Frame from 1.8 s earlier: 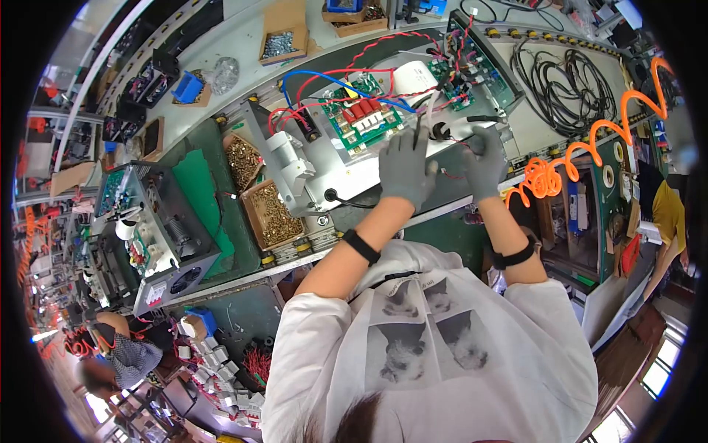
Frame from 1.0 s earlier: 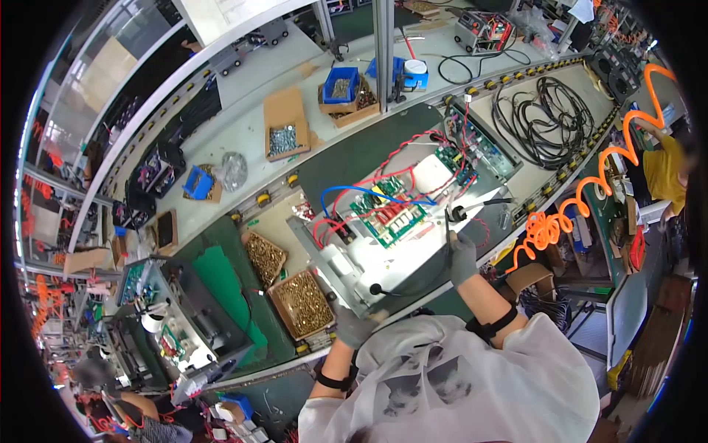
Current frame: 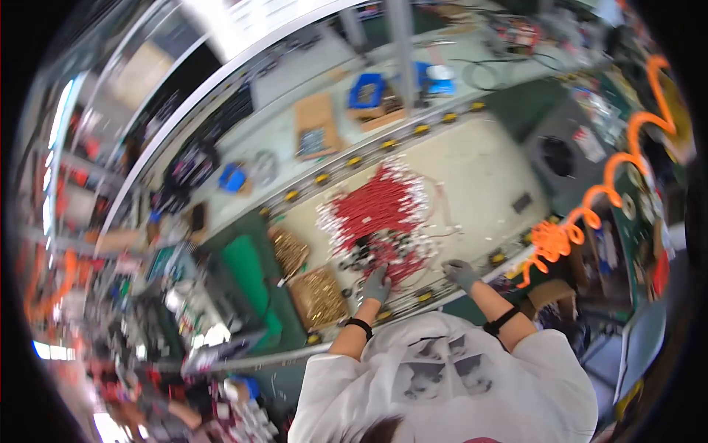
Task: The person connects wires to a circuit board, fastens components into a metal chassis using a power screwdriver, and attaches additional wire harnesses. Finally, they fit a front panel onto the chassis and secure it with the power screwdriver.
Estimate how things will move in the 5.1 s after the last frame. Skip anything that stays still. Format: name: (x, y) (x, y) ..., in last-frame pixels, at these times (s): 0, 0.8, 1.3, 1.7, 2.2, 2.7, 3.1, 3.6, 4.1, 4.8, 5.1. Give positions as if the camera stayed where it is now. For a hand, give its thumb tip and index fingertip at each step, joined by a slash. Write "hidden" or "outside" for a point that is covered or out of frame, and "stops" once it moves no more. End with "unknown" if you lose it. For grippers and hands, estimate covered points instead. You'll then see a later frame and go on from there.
metal chassis with circuit boards: (194, 310) (194, 310) (202, 308) (217, 304) (313, 251) (402, 209) (419, 197) (424, 191) (414, 190) (432, 191) (433, 194)
pallet with bright green mat: (249, 282) (246, 286) (241, 282) (248, 272) (291, 283) (349, 269) (392, 252) stops
gray ribbon cable: hidden hidden (367, 179) (367, 179) (367, 179) (367, 179) (367, 179) (367, 179) (367, 179) (339, 170) (342, 172)
black sleeved cable: hidden hidden hidden (210, 332) (210, 332) (210, 332) (210, 332) (375, 218) hidden hidden hidden
left hand: (388, 278)/(385, 264) (287, 332)/(277, 341) (293, 329)/(288, 335) (304, 326)/(300, 331) (362, 332)/(366, 330) (331, 298)/(332, 300) (378, 279)/(371, 272) (329, 258)/(325, 247) (373, 201)/(373, 181) (366, 170)/(363, 165) (369, 162)/(367, 161)
right hand: (444, 265)/(440, 265) (315, 295)/(317, 289) (287, 317)/(268, 308) (301, 314)/(280, 305) (399, 276)/(393, 267) (482, 277)/(477, 267) (537, 267)/(540, 246) (385, 227)/(375, 217) (369, 188)/(372, 172) (395, 127)/(390, 126) (379, 151)/(387, 147)

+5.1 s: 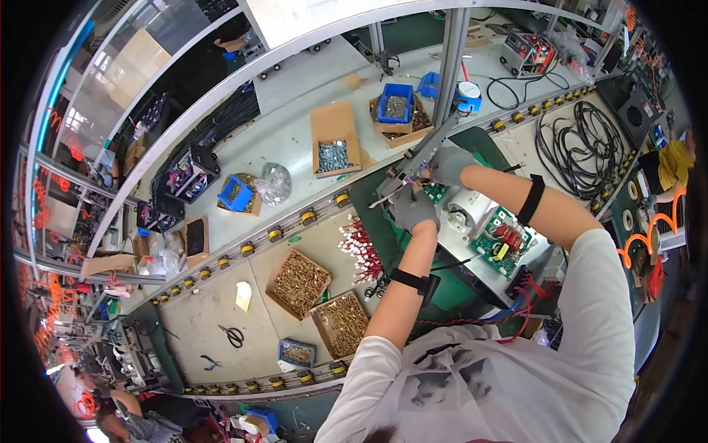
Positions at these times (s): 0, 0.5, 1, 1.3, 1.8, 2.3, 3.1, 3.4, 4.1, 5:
gray ribbon cable: (386, 197) (383, 200) (385, 199) (386, 196) (384, 199) (386, 198) (385, 199) (386, 197) (404, 195) (411, 197)
left hand: (417, 187)/(412, 185) (418, 193)/(413, 187) (411, 200)/(409, 191) (411, 199)/(409, 191) (412, 197)/(409, 189) (411, 198)/(409, 188) (413, 194)/(409, 190) (413, 192)/(409, 190) (414, 202)/(383, 180) (423, 179)/(416, 174)
right hand: (428, 176)/(434, 171) (429, 167)/(440, 164) (429, 163)/(439, 160) (429, 162)/(438, 158) (430, 162)/(437, 159) (429, 160)/(439, 155) (428, 162)/(437, 161) (426, 162)/(439, 162) (424, 162)/(437, 156) (433, 174)/(432, 169)

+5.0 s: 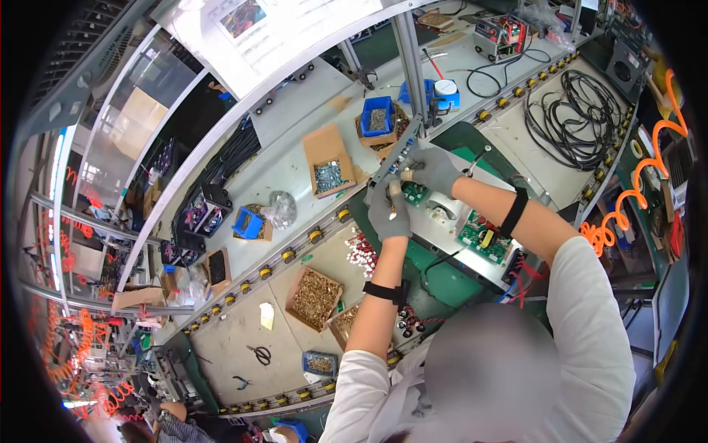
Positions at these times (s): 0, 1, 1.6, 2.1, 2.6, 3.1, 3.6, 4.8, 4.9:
gray ribbon cable: (391, 202) (397, 210) (398, 211) (397, 207) (399, 206) (391, 212) (381, 216) stops
black sleeved cable: hidden hidden hidden hidden hidden (412, 275) (395, 242) (400, 219) (400, 217)
left hand: (394, 183)/(390, 180) (389, 188)/(369, 178) (389, 188)/(372, 177) (389, 196)/(364, 180) (413, 216)/(392, 198) (390, 233)/(387, 234) (372, 237)/(367, 236) (402, 231)/(399, 220) (400, 225)/(396, 214)
right hand: (404, 176)/(405, 172) (411, 164)/(413, 161) (408, 162)/(411, 161) (411, 192)/(397, 187) (411, 210)/(411, 208) (416, 183)/(407, 171) (418, 206)/(411, 192) (403, 218)/(409, 213) (399, 212)/(410, 213)

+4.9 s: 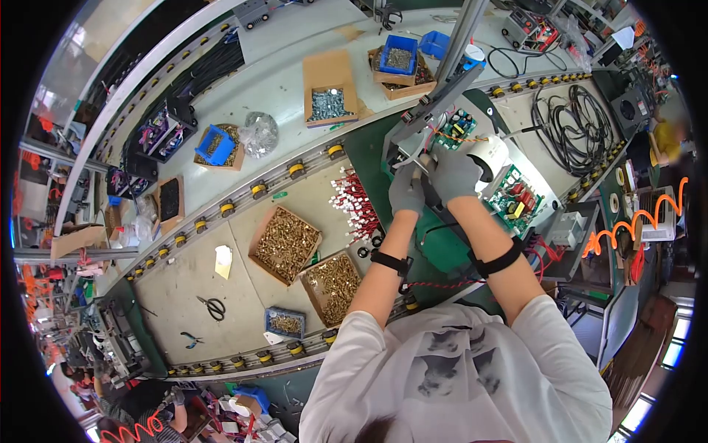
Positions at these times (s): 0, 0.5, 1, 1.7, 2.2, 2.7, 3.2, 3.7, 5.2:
gray ribbon cable: (412, 157) (412, 157) (412, 157) (412, 157) (412, 157) (412, 157) (412, 157) (412, 157) (437, 141)
twisted orange wire harness: (466, 140) (466, 140) (466, 140) (466, 140) (466, 140) (466, 140) (466, 140) hidden (441, 119)
left hand: (416, 175)/(412, 162) (418, 168)/(420, 163) (419, 154)/(418, 138) (419, 155)/(418, 141) (422, 160)/(422, 143) (417, 166)/(415, 159) (419, 170)/(414, 159) (415, 165)/(409, 154) (444, 143)/(433, 132)
right hand: (430, 160)/(438, 164) (433, 152)/(438, 160) (436, 151)/(442, 159) (434, 150)/(441, 160) (434, 149)/(441, 158) (436, 150)/(440, 149) (442, 147)/(443, 147) (440, 146)/(442, 138) (461, 111)/(464, 104)

